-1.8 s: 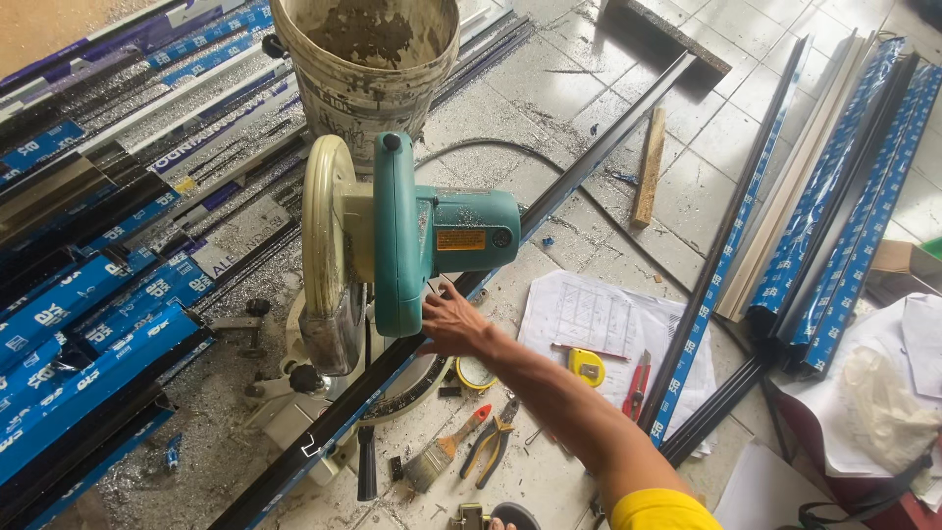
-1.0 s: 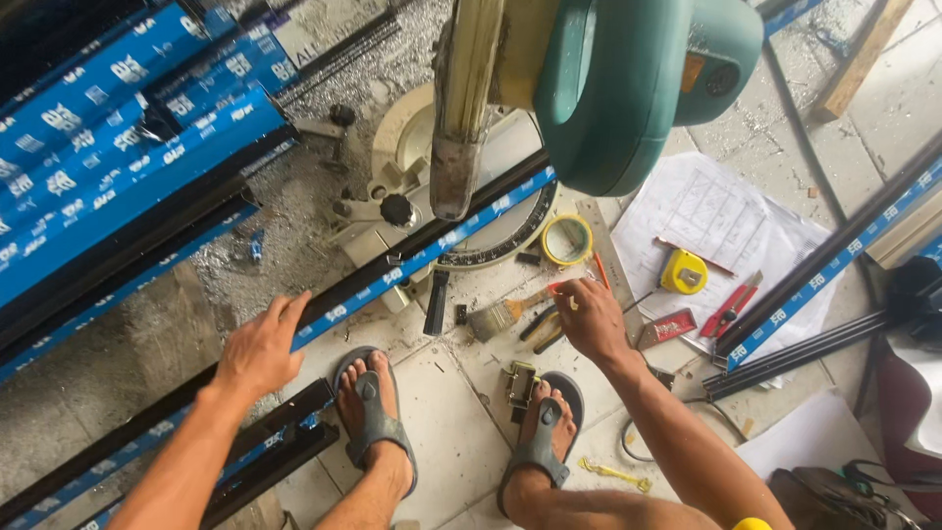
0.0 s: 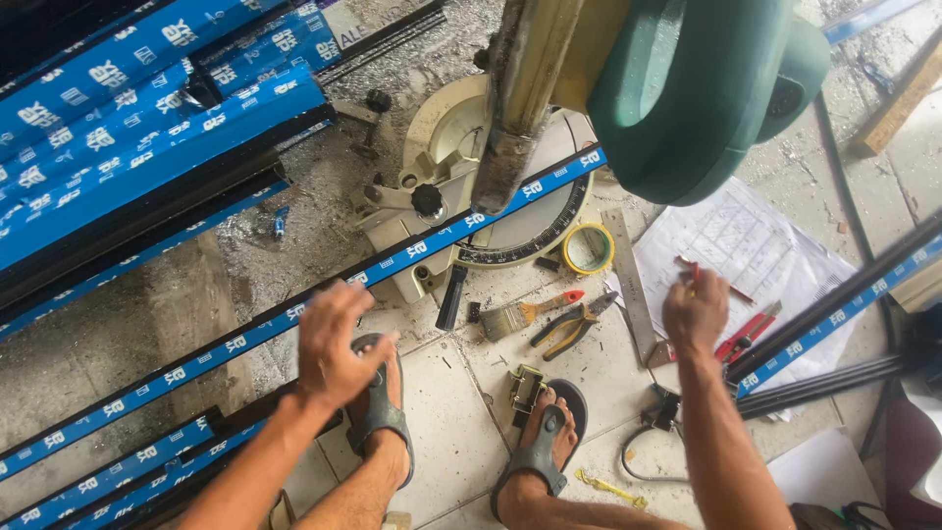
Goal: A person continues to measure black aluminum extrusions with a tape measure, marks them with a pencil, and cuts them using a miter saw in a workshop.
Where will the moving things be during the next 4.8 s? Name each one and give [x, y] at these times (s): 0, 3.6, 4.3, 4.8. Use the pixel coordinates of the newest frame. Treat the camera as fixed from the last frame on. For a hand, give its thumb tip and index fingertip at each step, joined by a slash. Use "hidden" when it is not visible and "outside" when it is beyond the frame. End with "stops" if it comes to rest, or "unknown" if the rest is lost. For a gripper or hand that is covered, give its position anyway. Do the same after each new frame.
orange pencil: [686, 266] [738, 184] [729, 176] [692, 181]
right hand: [682, 288]/[685, 279] [718, 154]/[720, 145] [722, 143]/[721, 136] [671, 177]/[662, 153]

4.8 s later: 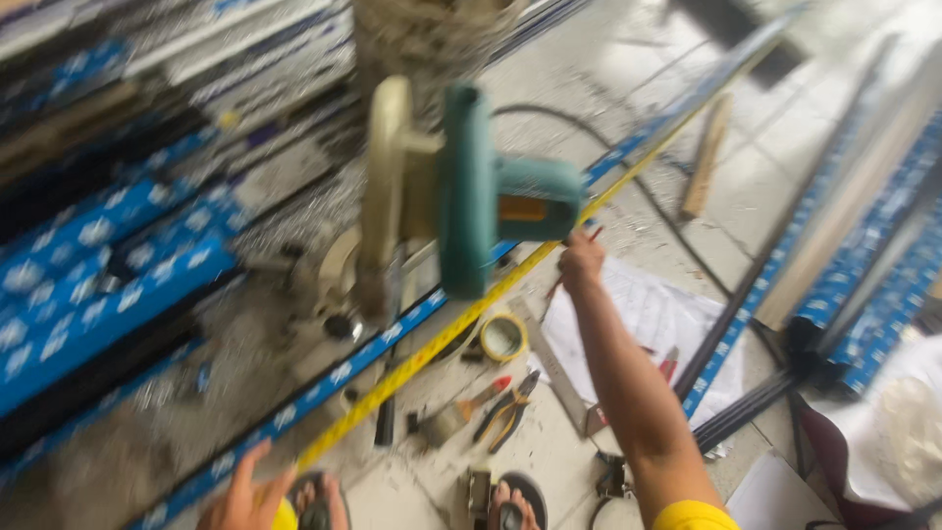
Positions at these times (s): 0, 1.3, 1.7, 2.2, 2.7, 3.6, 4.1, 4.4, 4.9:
orange pencil: [575, 261] [412, 347] [351, 370] [332, 374] [301, 392] [391, 378] [619, 385] [724, 479] [732, 482]
yellow tape measure: [280, 515] [270, 475] [273, 476] [258, 486] [245, 498] [264, 482] [265, 496] [256, 492] [255, 500]
left hand: [289, 480]/[269, 452] [274, 428]/[266, 395] [274, 428]/[269, 395] [260, 438]/[253, 405] [244, 443]/[243, 413] [265, 438]/[267, 400] [272, 436]/[250, 418] [263, 432]/[241, 413] [262, 435]/[235, 419]
right hand: [568, 257]/[557, 239] [368, 367]/[365, 361] [321, 394]/[317, 393] [317, 399]/[307, 401] [283, 416]/[281, 423] [418, 411]/[406, 366] [613, 405]/[609, 394] [706, 497]/[703, 485] [647, 383]/[649, 357]

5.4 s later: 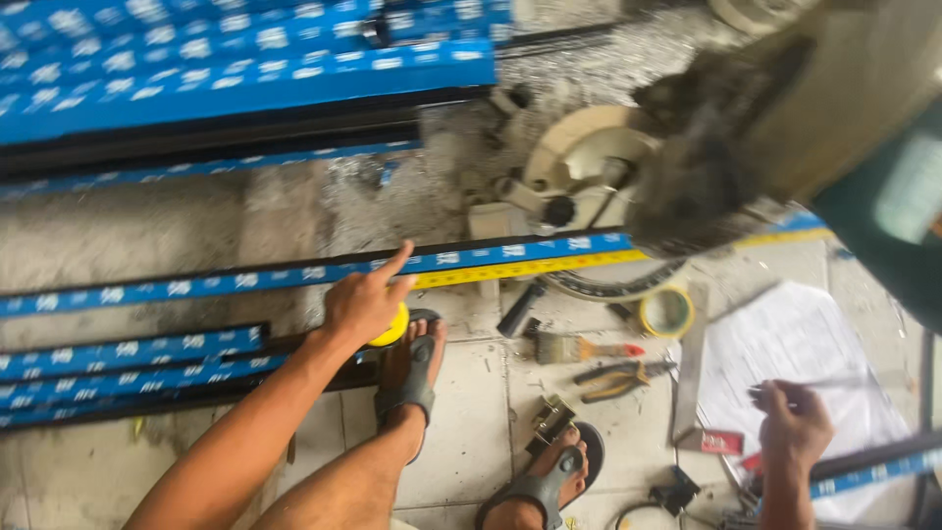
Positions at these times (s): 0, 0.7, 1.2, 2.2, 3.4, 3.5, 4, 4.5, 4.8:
dark red pencil: [802, 386] [483, 260] [476, 270] [470, 271] [459, 270] [462, 272] [606, 441] [882, 432] [931, 471]
yellow tape measure: [387, 322] [382, 321] [382, 321] [382, 319] [382, 320] [383, 321] [373, 328] [409, 362] [426, 377]
right hand: [772, 391]/[771, 389] [449, 275]/[446, 272] [450, 278]/[443, 274] [447, 276]/[444, 273] [448, 277]/[443, 275] [457, 279]/[449, 276] [583, 396]/[572, 376] [746, 344]/[739, 320] [750, 357]/[745, 336]

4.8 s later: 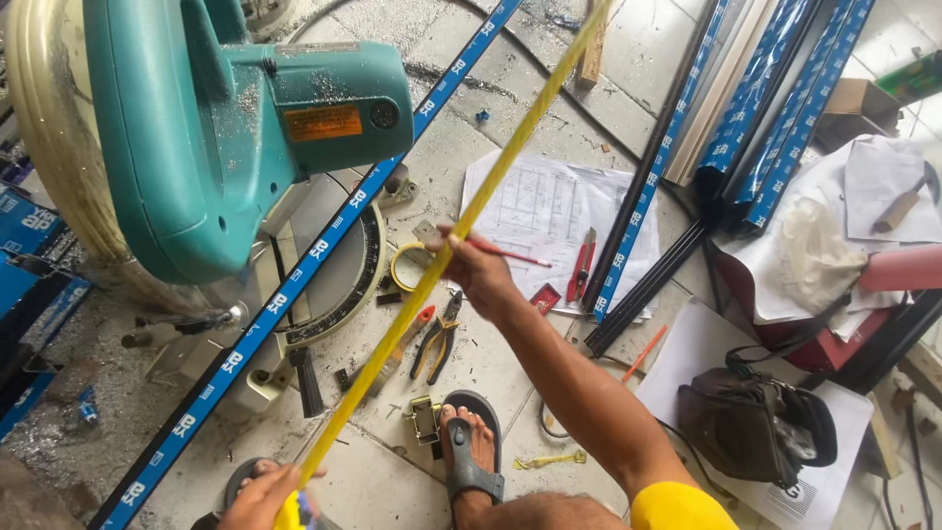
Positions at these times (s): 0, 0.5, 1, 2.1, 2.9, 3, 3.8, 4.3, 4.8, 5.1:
black aluminum extrusion with blue film: [294, 283] [294, 283] [294, 283] [201, 396] [242, 348] [239, 340] [221, 298] [236, 286] [197, 344] [194, 351]
dark red pencil: [497, 250] [417, 419] [429, 368] [515, 250] stops
yellow tape measure: [291, 512] [333, 511] [338, 494] [341, 486] stops
teal miter saw: [162, 132] [162, 132] [162, 132] [162, 132] [162, 132] [162, 132] [162, 132] [162, 132] [200, 131] [239, 207]
left hand: [294, 473]/[322, 482] [341, 464]/[356, 448] [339, 456]/[335, 445] [152, 430]/[161, 480] [209, 455]/[155, 463] [217, 440]/[167, 450] [227, 362]/[156, 369] [226, 363]/[165, 367] [223, 361]/[162, 349] [222, 363]/[167, 351]
right hand: [448, 250]/[437, 239] [375, 435]/[363, 451] [428, 368]/[413, 361] [299, 302]/[298, 272] [372, 213]/[360, 174] [364, 221]/[354, 175] [316, 226]/[336, 176] [407, 126]/[409, 142] [150, 181]/outside [245, 358]/[228, 235]

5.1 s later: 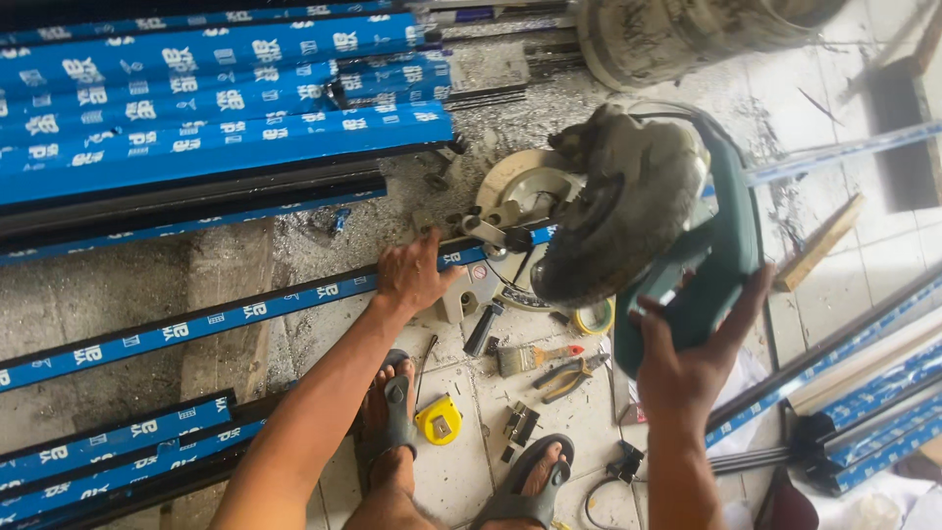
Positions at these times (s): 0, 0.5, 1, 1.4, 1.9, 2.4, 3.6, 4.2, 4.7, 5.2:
black aluminum extrusion with blue film: [464, 255] [458, 261] [459, 257] [458, 255] [468, 255] [482, 246] [468, 256] stops
teal miter saw: [655, 221] [628, 212] [619, 214] [623, 217] [641, 233] [707, 174] [712, 171] [712, 171] [674, 160] [667, 184]
right hand: [647, 323]/[774, 272] [624, 335]/[723, 311] [615, 337]/[708, 315] [614, 337]/[711, 321] [622, 332]/[717, 311] [804, 210]/[913, 135] [496, 249]/[522, 240] [506, 258]/[519, 246] [783, 189]/[834, 158] [771, 240]/[874, 162]

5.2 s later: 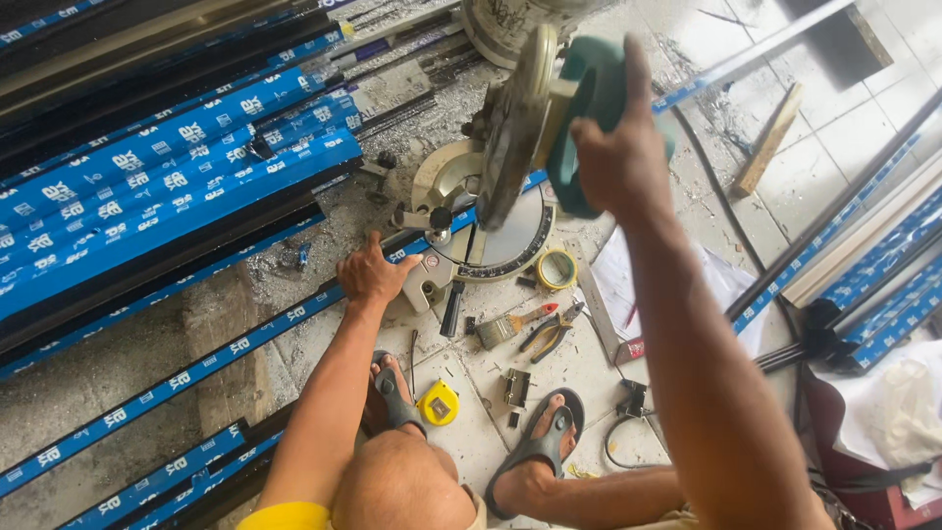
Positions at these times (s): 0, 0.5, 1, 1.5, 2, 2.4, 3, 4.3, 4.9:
teal miter saw: [556, 130] [533, 179] [531, 180] [527, 184] [517, 181] [515, 183] [510, 192] [509, 200] [537, 128]
right hand: [585, 134]/[633, 44] [526, 246]/[574, 191] [528, 251]/[572, 198] [529, 257]/[571, 204] [532, 255]/[573, 201] [528, 262]/[569, 211] [519, 274]/[553, 233] [500, 288]/[529, 259] [557, 163]/[617, 57]

